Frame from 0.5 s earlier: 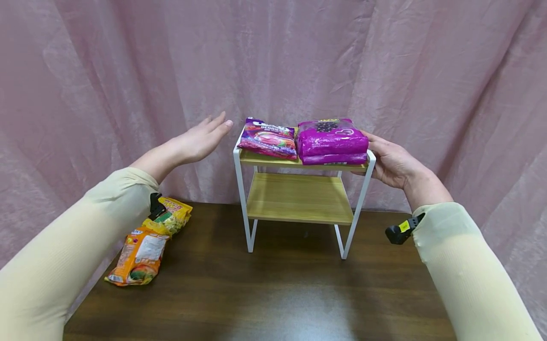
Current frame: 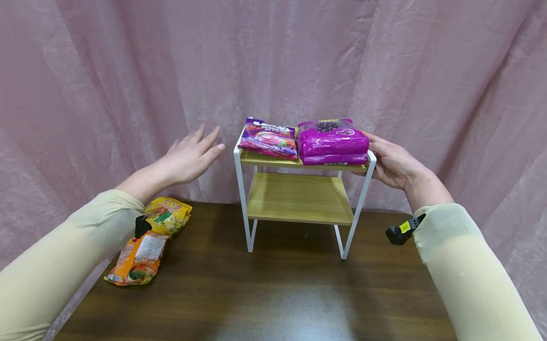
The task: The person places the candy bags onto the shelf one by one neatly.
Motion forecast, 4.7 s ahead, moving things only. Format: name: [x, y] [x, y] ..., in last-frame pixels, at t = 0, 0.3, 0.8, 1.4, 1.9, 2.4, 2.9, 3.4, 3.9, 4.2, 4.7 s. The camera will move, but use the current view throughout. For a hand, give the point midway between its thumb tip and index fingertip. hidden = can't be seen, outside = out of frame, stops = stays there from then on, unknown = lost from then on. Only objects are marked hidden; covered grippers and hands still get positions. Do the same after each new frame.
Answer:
left hand: [220, 136] [215, 156] [209, 177] unknown

